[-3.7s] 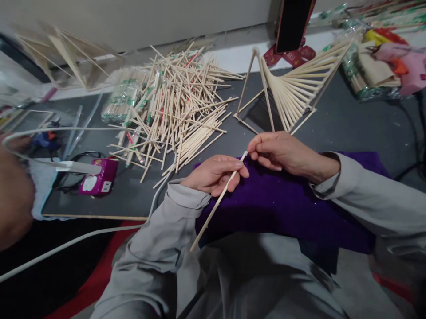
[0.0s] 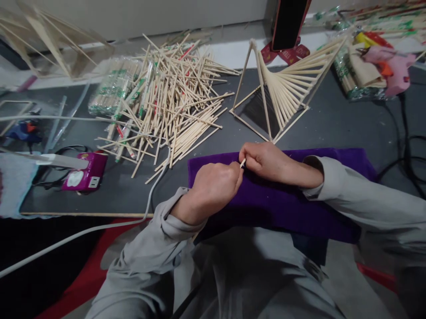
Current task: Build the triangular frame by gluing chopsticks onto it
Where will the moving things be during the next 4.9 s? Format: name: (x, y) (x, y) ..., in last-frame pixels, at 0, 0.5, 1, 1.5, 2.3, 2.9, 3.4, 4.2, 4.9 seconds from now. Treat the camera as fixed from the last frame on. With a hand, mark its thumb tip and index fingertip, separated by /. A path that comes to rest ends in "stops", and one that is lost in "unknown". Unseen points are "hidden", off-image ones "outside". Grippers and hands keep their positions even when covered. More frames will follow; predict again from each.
wooden chopstick: (242, 165) (215, 200) (228, 177) (236, 181) (235, 181) (249, 191) (239, 169) (243, 171) (246, 169)
left hand: (240, 171)/(231, 175) (243, 167)/(241, 179) (243, 144)/(245, 155) (252, 151)/(248, 164) (248, 151)/(255, 159) (254, 157)/(257, 166) (235, 137)/(239, 144) (242, 141)/(243, 145) (233, 135)/(235, 145)
right hand: (247, 160)/(241, 163) (252, 156)/(245, 158) (247, 153)/(242, 148) (243, 148)/(246, 153) (247, 139)/(250, 146) (247, 146)/(244, 146) (241, 156)/(240, 159) (238, 159)/(245, 161) (246, 145)/(248, 155)

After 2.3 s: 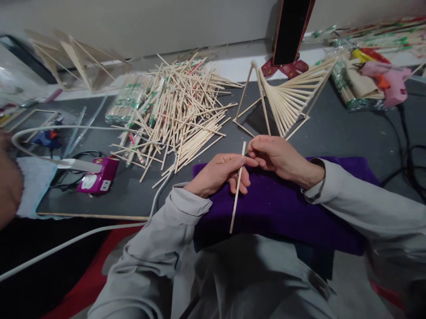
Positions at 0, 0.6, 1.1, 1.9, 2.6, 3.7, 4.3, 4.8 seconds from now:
wooden chopstick: (238, 187) (251, 197) (242, 175) (245, 177) (248, 175) (242, 175) (252, 166) (266, 154)
left hand: (250, 159)/(257, 166) (256, 164)/(259, 173) (238, 146)/(242, 151) (245, 149)/(245, 152) (236, 143)/(238, 152) (240, 143)/(238, 151) unknown
right hand: (250, 147)/(252, 153) (249, 154)/(246, 154) (243, 163)/(243, 166) (241, 166)/(248, 168) (249, 152)/(250, 162) (250, 163)/(241, 171) unknown

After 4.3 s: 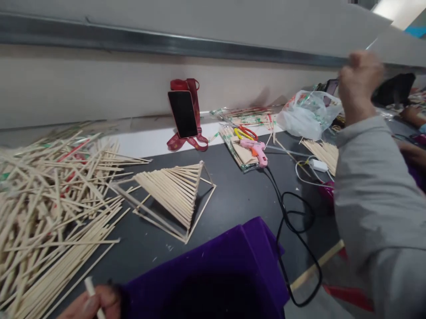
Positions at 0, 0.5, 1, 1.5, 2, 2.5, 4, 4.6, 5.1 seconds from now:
wooden chopstick: outside outside (110, 283) (169, 226) (170, 227) (168, 230) (162, 218) (157, 224) (158, 222)

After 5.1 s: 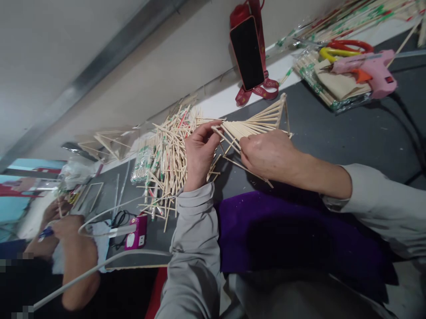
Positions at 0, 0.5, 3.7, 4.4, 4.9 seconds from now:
left hand: (224, 133)/(223, 124) (224, 133)/(223, 125) (239, 140)/(237, 145) stops
right hand: (244, 150)/(248, 150) (243, 151)/(247, 151) (247, 144)/(252, 142) (275, 172)/(282, 175) (270, 173)/(271, 176)

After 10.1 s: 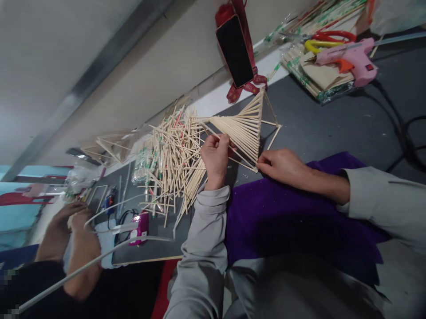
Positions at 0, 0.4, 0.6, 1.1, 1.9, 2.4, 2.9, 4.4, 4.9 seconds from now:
left hand: (227, 134)/(228, 140) (227, 134)/(228, 140) (227, 134)/(227, 140) (227, 135)/(226, 140) (227, 134)/(228, 140) (227, 135)/(228, 140) (227, 134)/(227, 140) (227, 133)/(228, 140) (215, 134)/(227, 144)

